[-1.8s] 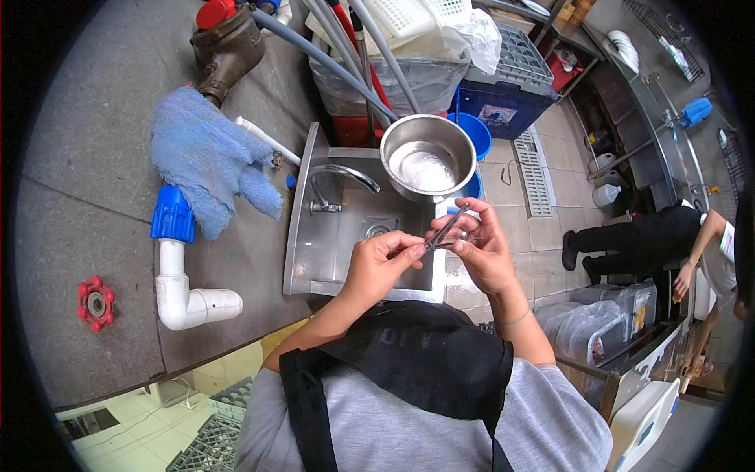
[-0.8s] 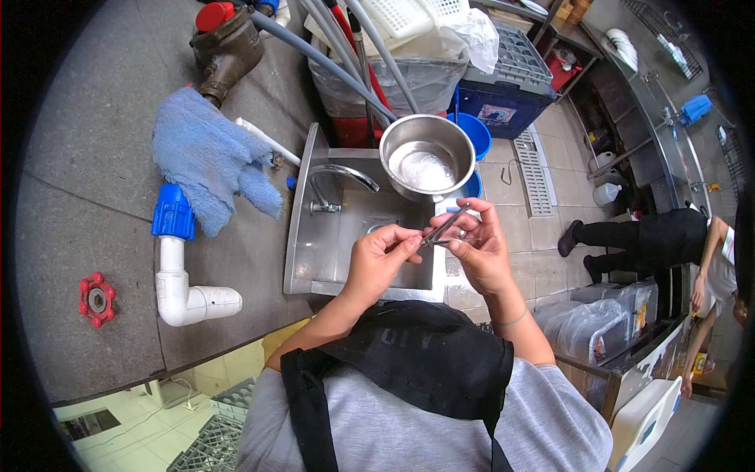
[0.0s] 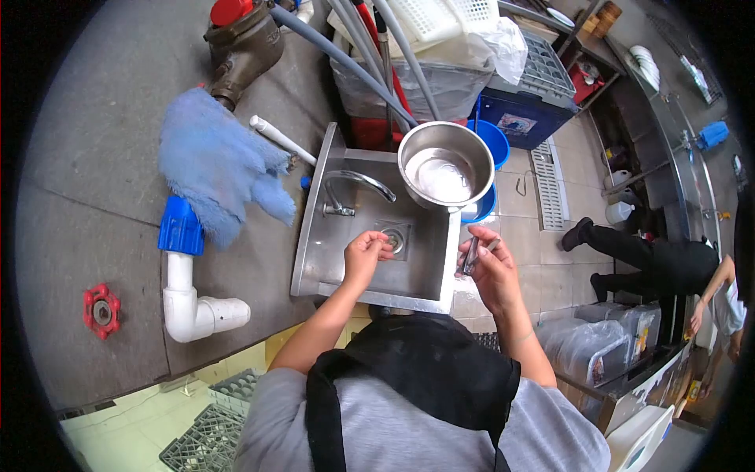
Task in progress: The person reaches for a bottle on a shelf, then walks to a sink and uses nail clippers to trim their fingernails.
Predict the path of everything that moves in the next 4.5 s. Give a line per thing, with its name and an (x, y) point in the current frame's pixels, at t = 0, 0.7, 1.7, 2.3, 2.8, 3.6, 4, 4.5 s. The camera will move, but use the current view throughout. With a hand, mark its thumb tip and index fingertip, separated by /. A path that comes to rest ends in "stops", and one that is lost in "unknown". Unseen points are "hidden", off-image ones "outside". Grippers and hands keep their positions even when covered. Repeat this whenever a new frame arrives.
metal nail clippers: (471, 256) (482, 251) (505, 252) (505, 245) (501, 241) (508, 244) (524, 269) (521, 277)
left hand: (380, 239)/(387, 239) (359, 243)/(358, 222) (400, 206)/(399, 208) (398, 199)/(403, 213) (397, 201)/(405, 211) (354, 233)/(358, 241) (360, 212)/(358, 211) (392, 266)/(390, 245)
right hand: (481, 249)/(473, 228) (488, 241)/(481, 233) (510, 244)/(504, 235) (510, 235)/(504, 228) (506, 232)/(501, 225) (514, 237)/(508, 229) (522, 281)/(545, 251) (512, 288)/(541, 268)

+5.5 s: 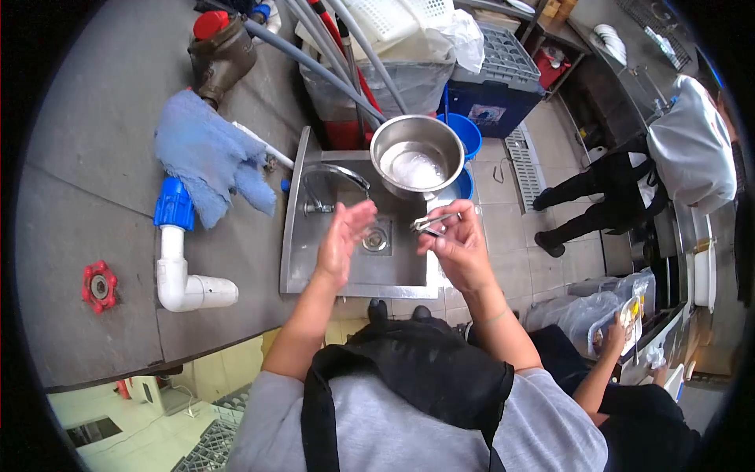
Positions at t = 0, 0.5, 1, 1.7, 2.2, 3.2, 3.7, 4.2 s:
metal nail clippers: (432, 224) (425, 254) (428, 261) (461, 281) (479, 274) (470, 303) (476, 300) (473, 267)
left hand: (339, 206)/(369, 205) (333, 263)/(348, 266) (349, 279)/(360, 280) (421, 273)/(430, 263) (431, 286)/(435, 276) (454, 291)/(452, 261) (449, 289)/(451, 270) (397, 268)/(403, 258)
right hand: (438, 241)/(452, 210) (426, 261)/(431, 247) (427, 265)/(432, 253) (463, 296)/(472, 274) (476, 283)/(492, 257) (462, 273)/(456, 285) (470, 270)/(460, 270) (453, 279)/(481, 227)

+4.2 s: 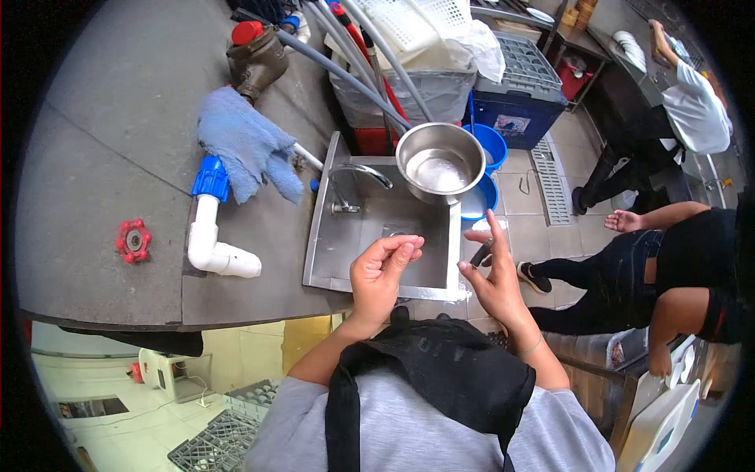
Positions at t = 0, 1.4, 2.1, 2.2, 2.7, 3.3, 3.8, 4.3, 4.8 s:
left hand: (407, 247)/(413, 239) (446, 266)/(447, 262) (452, 265)/(454, 261) (452, 265)/(455, 260) (449, 258)/(452, 252) (379, 230)/(372, 261) (399, 272)/(403, 273) (406, 272)/(397, 272) (394, 238)/(397, 244)
right hand: (462, 266)/(489, 215) (478, 232)/(475, 227) (490, 236)/(486, 219) (498, 242)/(497, 217) (507, 253)/(507, 217) (509, 251)/(508, 222) (508, 253)/(505, 225) stops

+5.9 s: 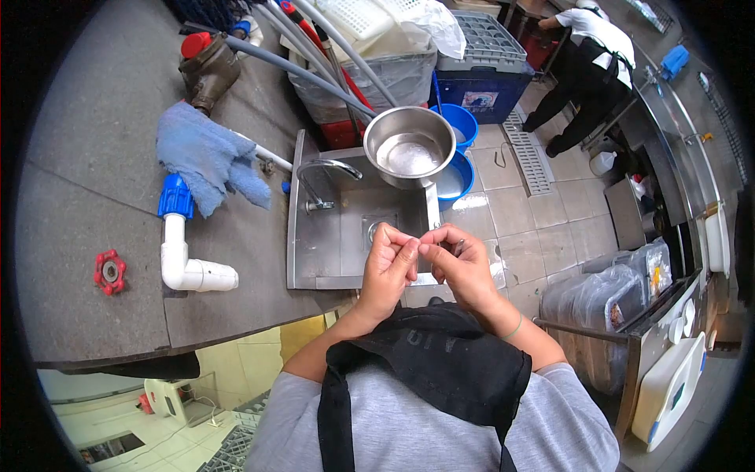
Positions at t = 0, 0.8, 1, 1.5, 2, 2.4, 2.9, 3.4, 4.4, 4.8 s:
metal nail clippers: hidden (439, 243) (441, 237) (381, 212) (406, 224) (400, 227) (401, 227) (400, 227) (394, 221) (394, 220)
left hand: (414, 241)/(408, 245) (442, 248)/(443, 227) (443, 243)/(446, 225) (364, 200)/(370, 189) (399, 208)/(397, 210) (386, 212)/(396, 219) (397, 215)/(391, 219) (394, 213)/(389, 219) (396, 203)/(387, 211) (396, 203)/(388, 211)
right hand: (423, 245)/(422, 245) (429, 250)/(430, 236) (430, 252)/(443, 228) (446, 289)/(431, 252) (438, 291)/(423, 256) (427, 293)/(413, 258) (427, 294)/(417, 266) (427, 295)/(419, 269) (438, 272)/(426, 256) (438, 272)/(425, 258)

